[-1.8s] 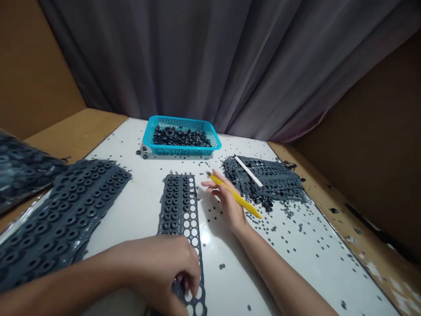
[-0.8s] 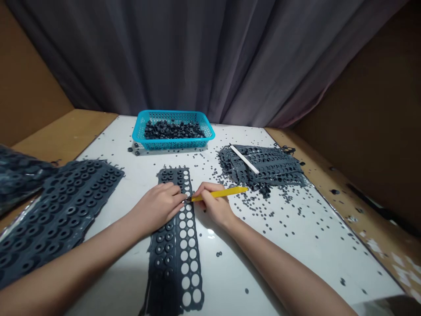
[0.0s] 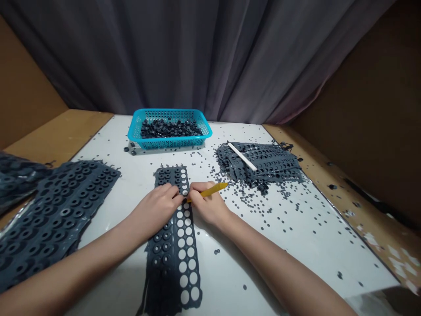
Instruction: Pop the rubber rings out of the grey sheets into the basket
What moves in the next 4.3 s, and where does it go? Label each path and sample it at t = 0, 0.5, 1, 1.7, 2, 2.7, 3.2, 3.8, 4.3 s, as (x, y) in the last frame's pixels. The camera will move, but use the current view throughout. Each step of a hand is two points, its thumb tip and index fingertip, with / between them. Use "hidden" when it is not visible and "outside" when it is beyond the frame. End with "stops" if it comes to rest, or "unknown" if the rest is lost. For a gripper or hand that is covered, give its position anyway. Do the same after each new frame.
left hand: (177, 201)/(176, 205) (180, 195)/(180, 200) (175, 181)/(176, 184) (167, 171)/(175, 179) (165, 176)/(175, 176) (171, 179)/(177, 182) (180, 194)/(184, 193) (179, 188)/(181, 192) (179, 188)/(180, 192)
right hand: (194, 192)/(198, 203) (194, 192)/(197, 204) (193, 192)/(194, 205) (187, 187)/(189, 183) (191, 187)/(193, 188) (190, 191)/(192, 193) stops

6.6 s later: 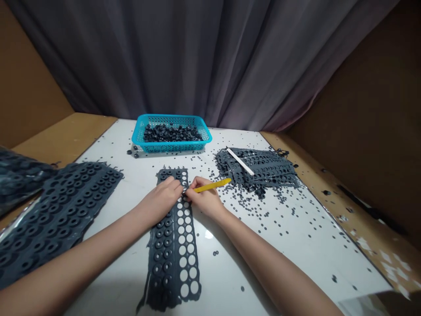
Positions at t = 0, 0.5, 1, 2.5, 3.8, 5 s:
yellow stick tool: (210, 186) (208, 187) (222, 178) (219, 204) (219, 187) (206, 170)
left hand: (180, 192)/(177, 199) (176, 182)/(177, 185) (182, 187)/(183, 187) (180, 199)/(181, 205) (180, 194)/(180, 190) (181, 187)/(183, 187)
right hand: (189, 191)/(192, 192) (189, 192)/(192, 193) (202, 175)/(198, 170) (187, 201)/(186, 200) (193, 185)/(196, 185) (187, 180)/(190, 182)

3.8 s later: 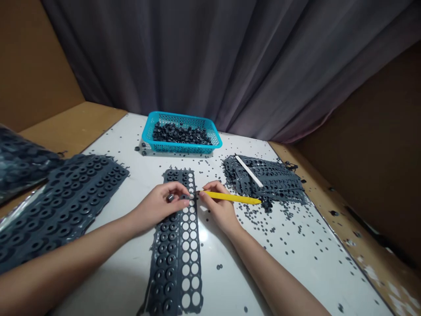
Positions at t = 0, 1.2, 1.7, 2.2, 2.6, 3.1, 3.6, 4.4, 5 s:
yellow stick tool: (230, 197) (215, 177) (212, 176) (212, 177) (218, 176) stops
left hand: (189, 200)/(188, 196) (187, 192)/(190, 191) (187, 187)/(189, 190) (186, 176)/(183, 176) (188, 180)/(193, 182) (183, 182)/(191, 185) (184, 172)/(184, 175) (185, 171)/(185, 177) (188, 185)/(187, 185)
right hand: (202, 192)/(205, 192) (195, 185)/(198, 187) (194, 185)/(197, 189) (193, 185)/(197, 188) (196, 183)/(201, 186) (198, 179)/(202, 180) (197, 180)/(200, 182) stops

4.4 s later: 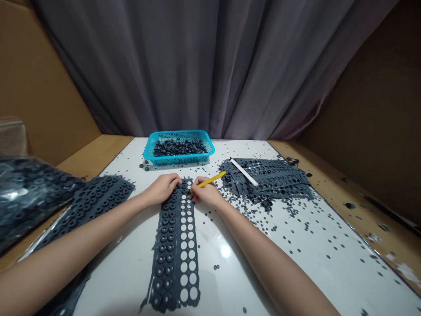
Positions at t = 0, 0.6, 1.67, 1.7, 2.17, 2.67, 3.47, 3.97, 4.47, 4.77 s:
left hand: (180, 179)/(182, 185) (185, 192)/(185, 192) (179, 173)/(183, 181) (179, 173)/(183, 181) (186, 173)/(190, 180) (178, 138)/(175, 138) (182, 187)/(183, 185) (184, 186)/(184, 188) (181, 175)/(181, 177) (183, 178)/(186, 179)
right hand: (192, 188)/(194, 188) (191, 189)/(194, 189) (191, 188)/(195, 188) (191, 188)/(195, 188) (191, 188)/(194, 188) (191, 187)/(195, 186) (193, 183)/(195, 183) (192, 185)/(195, 184) (192, 185)/(194, 183) (194, 179)/(195, 179)

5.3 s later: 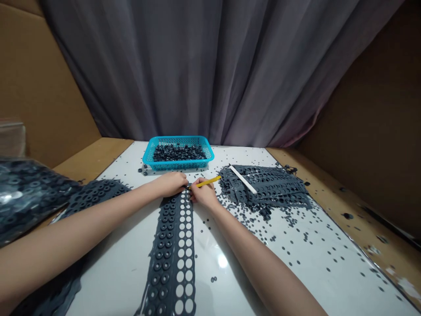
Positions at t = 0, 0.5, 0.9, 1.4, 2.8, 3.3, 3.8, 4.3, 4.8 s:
yellow stick tool: (207, 183) (207, 183) (207, 183) (208, 182) (207, 182) (208, 182) (206, 184) (209, 183) (216, 279)
small dark rubber ring: hidden hidden hidden hidden (190, 218) (196, 197) hidden hidden hidden
left hand: (184, 188)/(184, 189) (184, 181)/(183, 185) (184, 168)/(188, 169) (187, 183)/(190, 190) (200, 223)/(201, 226) (197, 200)/(195, 201) (170, 150)/(171, 146) (160, 285)/(168, 268) (157, 303)/(162, 286)
right hand: (192, 186)/(194, 187) (192, 186)/(194, 187) (191, 185)/(192, 186) (191, 185)/(193, 187) (193, 186)/(193, 187) (193, 187)/(195, 187) (191, 187)/(193, 187) (191, 185)/(191, 184) (177, 282)/(186, 285)

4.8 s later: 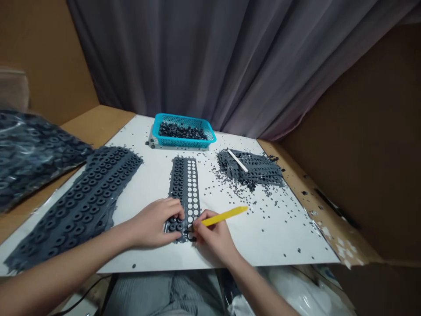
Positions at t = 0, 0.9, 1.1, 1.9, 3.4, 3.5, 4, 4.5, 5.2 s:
yellow stick tool: (222, 217) (219, 235) (218, 234) (218, 236) (218, 230) stops
small dark rubber ring: hidden hidden hidden hidden (177, 215) (177, 214) (177, 218) (171, 223) hidden
left hand: (180, 231)/(182, 222) (181, 234)/(180, 238) (181, 232)/(180, 237) (182, 213)/(181, 216) (175, 219)/(189, 209) (178, 218)/(189, 208) (183, 220)/(189, 209) (171, 225)/(183, 223) (182, 230)/(183, 231)
right hand: (194, 218)/(199, 222) (192, 232)/(197, 236) (192, 232)/(196, 235) (192, 232)/(197, 236) (192, 224)/(198, 232) stops

